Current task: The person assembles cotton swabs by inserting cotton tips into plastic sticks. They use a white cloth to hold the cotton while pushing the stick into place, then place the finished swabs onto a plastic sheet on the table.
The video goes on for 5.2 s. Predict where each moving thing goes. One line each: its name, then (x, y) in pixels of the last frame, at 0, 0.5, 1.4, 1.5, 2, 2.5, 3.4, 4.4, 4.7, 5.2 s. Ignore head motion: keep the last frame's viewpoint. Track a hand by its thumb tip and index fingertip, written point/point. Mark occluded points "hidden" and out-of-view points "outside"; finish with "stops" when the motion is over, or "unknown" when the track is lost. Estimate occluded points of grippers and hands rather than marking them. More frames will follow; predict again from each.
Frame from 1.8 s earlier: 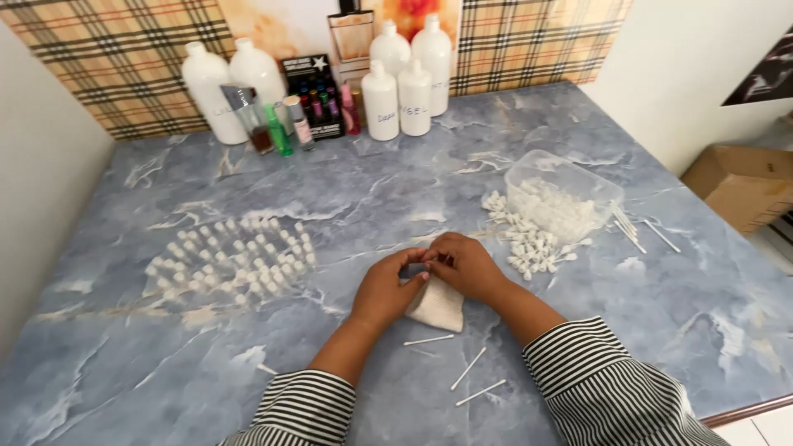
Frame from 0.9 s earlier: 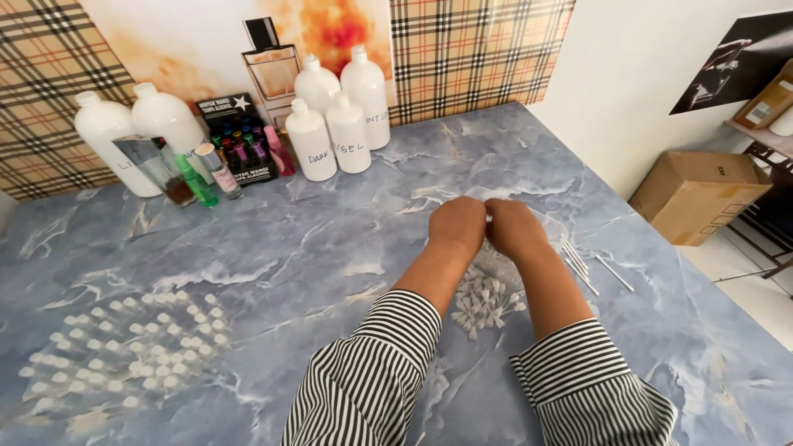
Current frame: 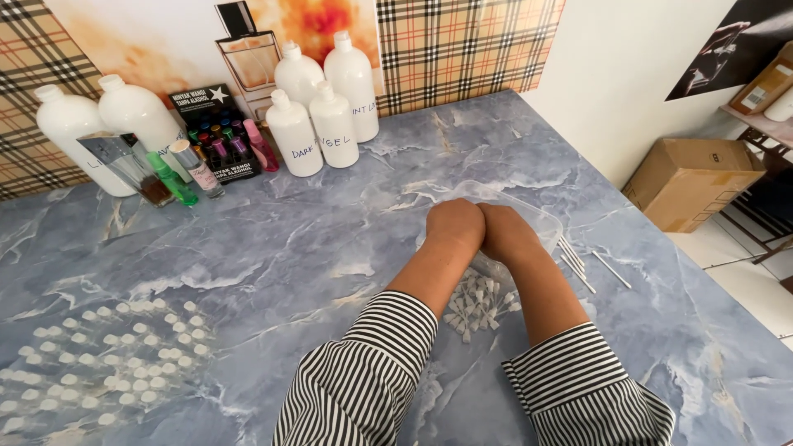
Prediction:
small clear vial: hidden hidden hidden hidden (402, 263) (333, 326) stops
white cotton swab: hidden hidden hidden hidden (389, 268) (324, 329) (315, 339) (312, 341) (311, 341) (304, 347)
left hand: (469, 219)/(468, 231) (469, 212)/(470, 224) (474, 213)/(477, 223) (469, 211)/(474, 221) (405, 278)/(406, 255) (332, 337)/(330, 316) (327, 340)/(319, 309) (324, 341)/(318, 314) stops
right hand: (480, 233)/(475, 226) (481, 233)/(471, 224) (493, 213)/(479, 196) (495, 205)/(491, 188) (409, 265)/(411, 245) (340, 326)/(330, 308) (349, 325)/(347, 312) (348, 327)/(348, 314) (346, 325)/(344, 311) (345, 325)/(341, 311)

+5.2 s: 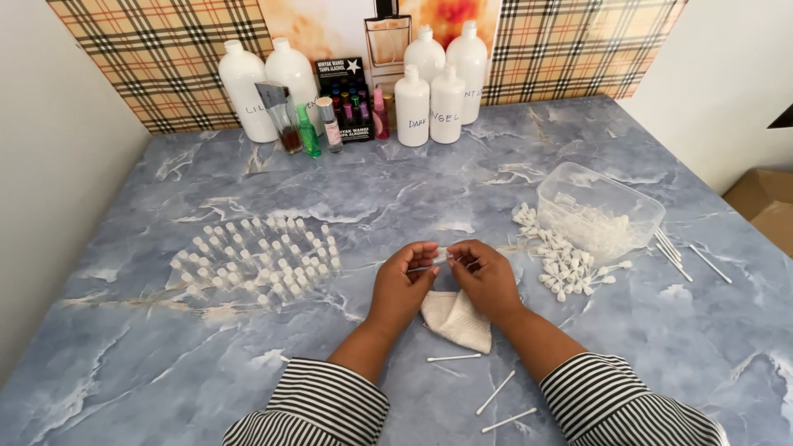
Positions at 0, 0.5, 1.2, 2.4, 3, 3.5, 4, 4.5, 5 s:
small clear vial: (442, 254) (443, 256) (444, 254) (441, 230) stops
white cotton swab: (421, 269) (423, 268) (425, 268) (427, 236) (427, 235) (424, 241) (428, 235) (436, 233) (434, 232)
left hand: (438, 269)/(435, 245) (439, 268)/(437, 245) (439, 268)/(439, 245) (437, 242)/(436, 222) (437, 241)/(433, 220) (435, 241)/(431, 220) (440, 243)/(435, 221) (445, 245)/(444, 227) (442, 244)/(443, 221)
right hand: (451, 262)/(449, 250) (453, 262)/(449, 249) (452, 261)/(450, 249) (449, 237)/(447, 227) (452, 236)/(449, 226) (450, 238)/(449, 227) (454, 231)/(449, 223) (453, 233)/(455, 215) (450, 234)/(450, 221)

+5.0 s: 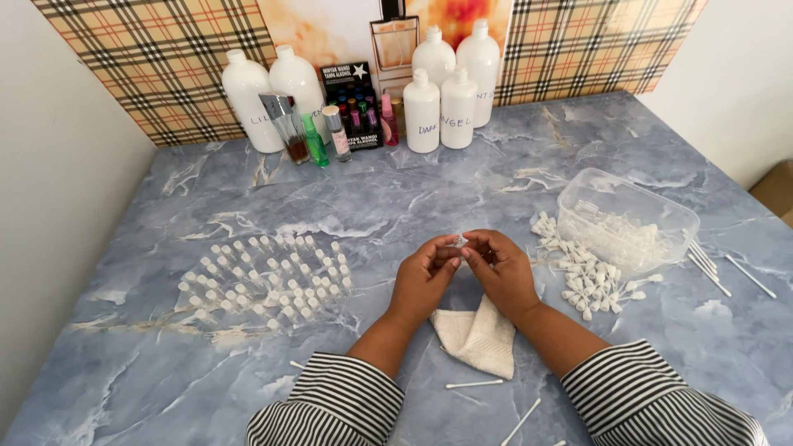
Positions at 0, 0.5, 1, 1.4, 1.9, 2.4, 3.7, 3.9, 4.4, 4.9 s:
white cotton swab: (449, 248) (443, 256) (441, 262) (441, 255) (441, 254) (436, 259) (436, 258) (436, 261) hidden hidden

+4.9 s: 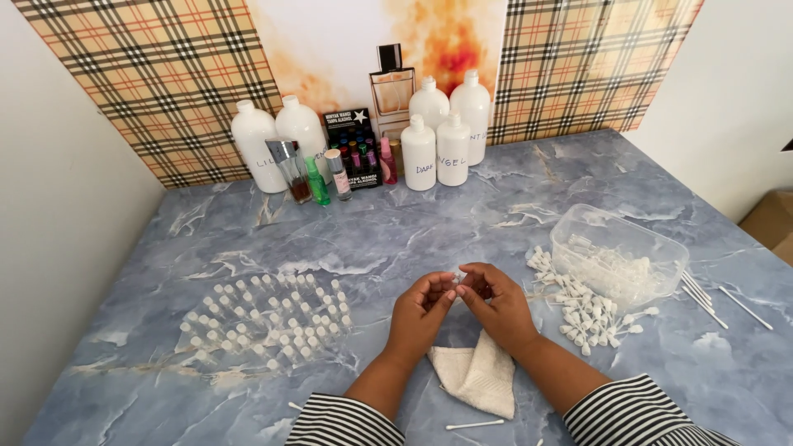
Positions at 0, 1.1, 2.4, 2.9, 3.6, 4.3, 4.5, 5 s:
white cloth: (477, 375) (476, 353) (459, 328) stops
right hand: (458, 288)/(460, 270) (483, 306)/(475, 301) (462, 293)/(463, 287) stops

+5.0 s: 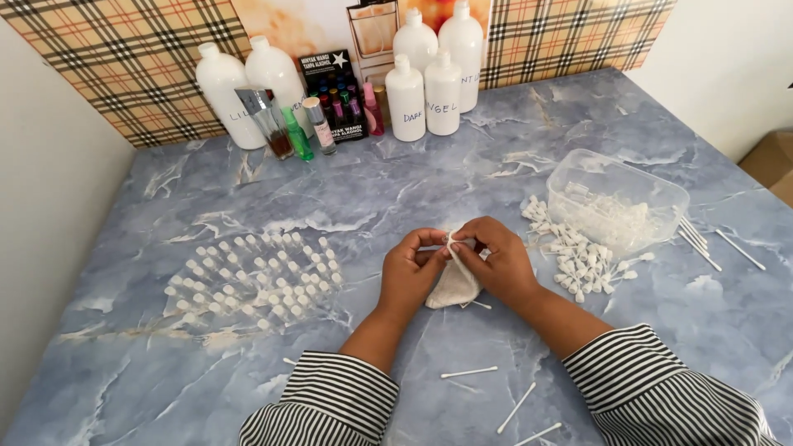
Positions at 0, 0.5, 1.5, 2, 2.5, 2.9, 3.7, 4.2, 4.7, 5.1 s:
white cotton swab: (478, 304) (478, 304) (478, 304) (478, 304) (480, 310) (482, 315) (466, 242) stops
left hand: (449, 251)/(445, 234) (444, 249)/(442, 233) (445, 245)/(442, 233) (432, 240)/(435, 228) (447, 249)/(448, 234) stops
right hand: (453, 244)/(454, 236) (452, 248)/(451, 244) (448, 255)/(451, 244) (447, 267)/(443, 254) (484, 319)/(492, 308) (507, 313)/(502, 312) (495, 243)/(489, 241) (478, 240)/(476, 241) (479, 243)/(478, 241) (480, 236)/(482, 238)

